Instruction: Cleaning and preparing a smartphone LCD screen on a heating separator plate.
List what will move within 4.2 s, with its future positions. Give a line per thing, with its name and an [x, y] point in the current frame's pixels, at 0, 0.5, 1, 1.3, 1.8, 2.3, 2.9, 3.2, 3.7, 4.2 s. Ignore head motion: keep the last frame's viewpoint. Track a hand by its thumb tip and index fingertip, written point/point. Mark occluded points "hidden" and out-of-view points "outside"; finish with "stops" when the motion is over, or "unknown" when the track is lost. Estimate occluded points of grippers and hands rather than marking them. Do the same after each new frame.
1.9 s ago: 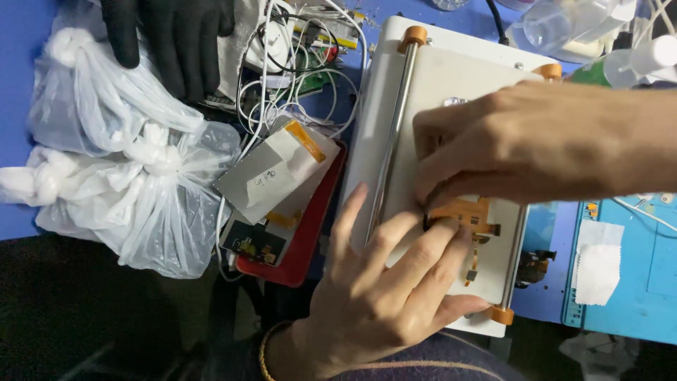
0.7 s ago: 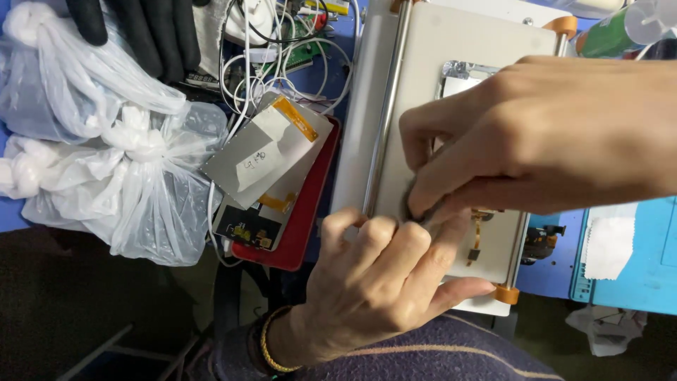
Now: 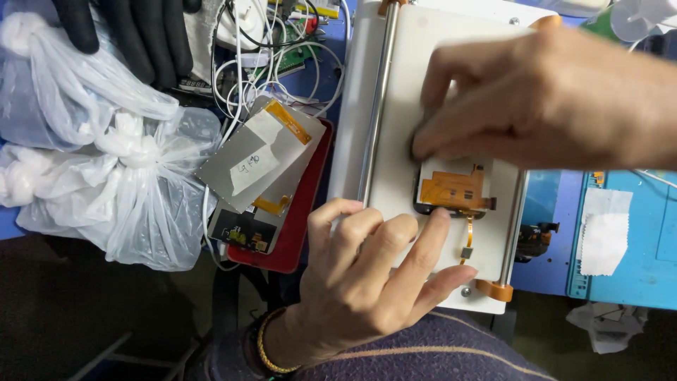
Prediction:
grey cleaning cloth: [417, 148] [502, 164] [465, 169] [461, 164] [463, 163] [501, 163] [478, 167] [601, 139] [521, 178] [559, 167]
left hand: [469, 266]/[438, 214] [453, 253]/[422, 228] [446, 254]/[421, 230] [444, 251]/[423, 227] [443, 250]/[422, 226] [439, 245]/[418, 204] [442, 246]/[423, 214] [447, 250]/[426, 203] [464, 266]/[429, 200] [463, 262]/[429, 200]
right hand: [447, 149]/[427, 143] [512, 179]/[479, 180] [489, 183]/[445, 192] [494, 177]/[447, 187] [495, 183]/[444, 188] [509, 183]/[464, 188] [513, 186]/[460, 193] [590, 174]/[562, 162] [542, 198]/[487, 190] [548, 195]/[513, 190]

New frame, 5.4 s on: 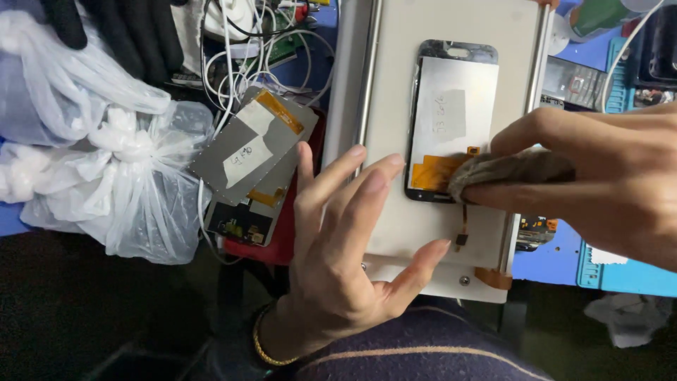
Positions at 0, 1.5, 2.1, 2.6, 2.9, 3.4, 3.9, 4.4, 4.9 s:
grey cleaning cloth: [508, 169] [579, 221] [486, 197] [456, 188] [434, 195] [463, 192] [470, 194] [486, 180] [465, 184]
left hand: [439, 239]/[374, 169] [474, 311]/[450, 222] [471, 296]/[429, 257] [470, 292]/[447, 243] [478, 305]/[458, 244] [473, 291]/[471, 233] [467, 295]/[468, 238] [468, 286]/[451, 227] [465, 290]/[442, 238]
right hand: [504, 195]/[464, 189] [564, 252]/[533, 226] [492, 242]/[450, 198] [497, 236]/[441, 189] [492, 249]/[428, 190] [509, 268]/[452, 206] [510, 268]/[448, 209] [490, 236]/[423, 182] [472, 242]/[416, 189]

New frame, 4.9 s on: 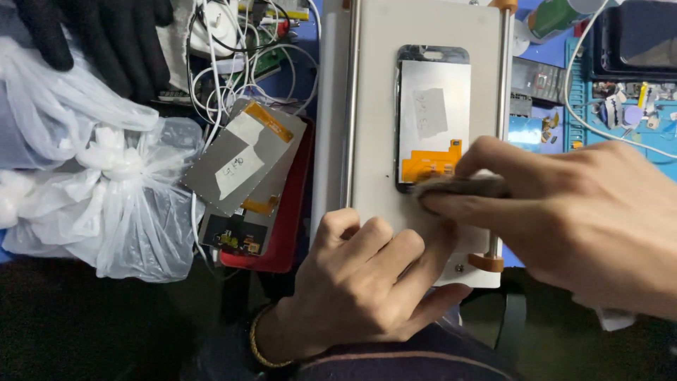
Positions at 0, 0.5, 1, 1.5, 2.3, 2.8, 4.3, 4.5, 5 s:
grey cleaning cloth: [460, 188] [440, 190] [446, 130] [452, 73] [546, 194] [541, 190] [517, 114] [528, 84] [523, 55]
left hand: [468, 287]/[443, 239] [467, 287]/[445, 240] [467, 288]/[450, 228] [462, 286]/[442, 231] [467, 285]/[451, 240] [505, 268]/[474, 189] [515, 282]/[463, 198] [513, 285]/[462, 198] [505, 284]/[462, 202]
right hand: [470, 243]/[415, 195] [475, 241]/[409, 191] [454, 21]/[403, 24] [488, 87]/[444, 67] [535, 225]/[495, 207] [551, 209]/[510, 202] [547, 126]/[496, 137] [549, 98]/[498, 98] [529, 84]/[495, 65]

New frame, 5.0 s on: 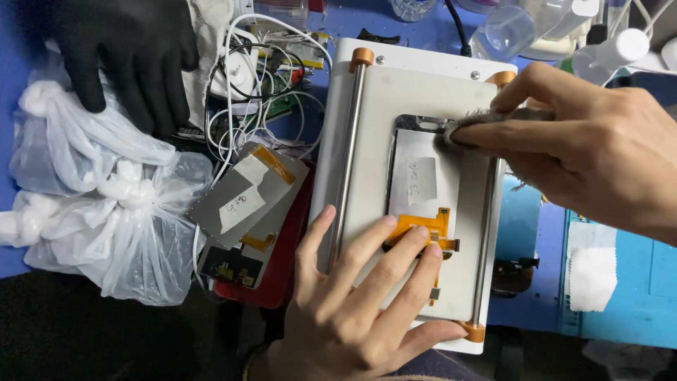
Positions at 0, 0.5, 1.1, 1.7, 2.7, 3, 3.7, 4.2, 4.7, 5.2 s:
grey cleaning cloth: [492, 120] [451, 104] [443, 105] [423, 108] hidden hidden hidden hidden hidden hidden
left hand: [465, 333]/[430, 251] [464, 322]/[425, 247] [464, 319]/[425, 247] [461, 314]/[423, 241] [451, 307]/[420, 243] [457, 310]/[426, 238] [466, 315]/[427, 243] [465, 321]/[426, 246] [452, 330]/[420, 262] [462, 328]/[426, 261]
right hand: [499, 144]/[467, 127] [482, 133]/[434, 123] [472, 136]/[429, 125] [465, 128]/[428, 120] [405, 176]/[385, 168] [400, 170]/[385, 152] [409, 186]/[393, 170] [408, 202]/[411, 195] [396, 234]/[397, 218] [392, 216]/[389, 209]

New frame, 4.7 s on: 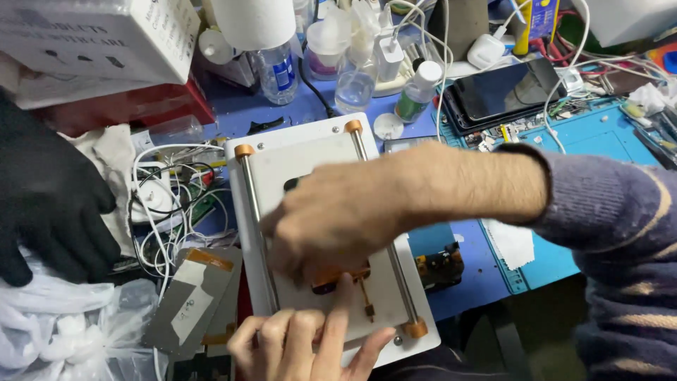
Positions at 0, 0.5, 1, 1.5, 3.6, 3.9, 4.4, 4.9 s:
grey cleaning cloth: hidden hidden hidden hidden [648, 80] outside outside outside
left hand: [389, 331]/[344, 285] [388, 325]/[341, 283] [386, 328]/[340, 285] [385, 327]/[339, 282] outside outside outside outside
right hand: [305, 270]/[307, 258] [296, 258]/[298, 253] [304, 272]/[303, 259] [312, 280]/[280, 273] [627, 188]/[614, 175] outside outside outside

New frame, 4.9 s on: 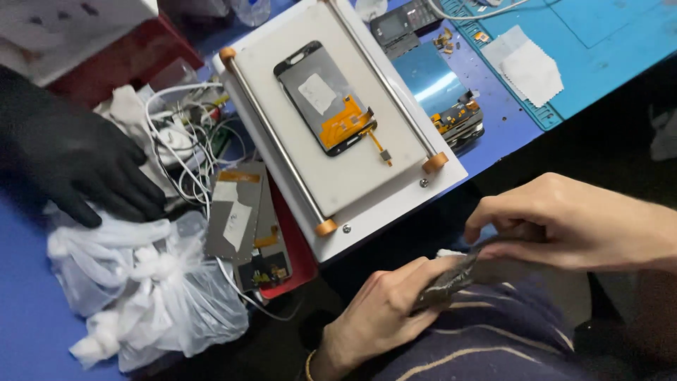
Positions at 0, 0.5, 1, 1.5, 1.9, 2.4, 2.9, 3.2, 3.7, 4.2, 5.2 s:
grey cleaning cloth: [455, 277] [565, 240] [604, 127] [564, 207] [492, 217] [480, 214] [512, 208] [522, 201] [538, 164] [561, 170] [572, 175]
left hand: [447, 310]/[463, 258] [487, 274]/[512, 224] [550, 211]/[538, 182] [558, 205]/[533, 213] [524, 248]/[488, 229] [485, 237]/[482, 214] [530, 224]/[522, 207] [532, 225]/[531, 195] [502, 207]/[492, 167] [519, 198]/[501, 172] [520, 216]/[463, 169]
right hand: [494, 264]/[474, 242] [573, 221]/[567, 208] outside [623, 219]/[590, 176] [532, 231]/[517, 200] [525, 202]/[511, 195] [550, 217]/[536, 197] [561, 207]/[559, 177] [572, 162]/[558, 140] [611, 148]/[583, 112] [637, 158]/[639, 104]

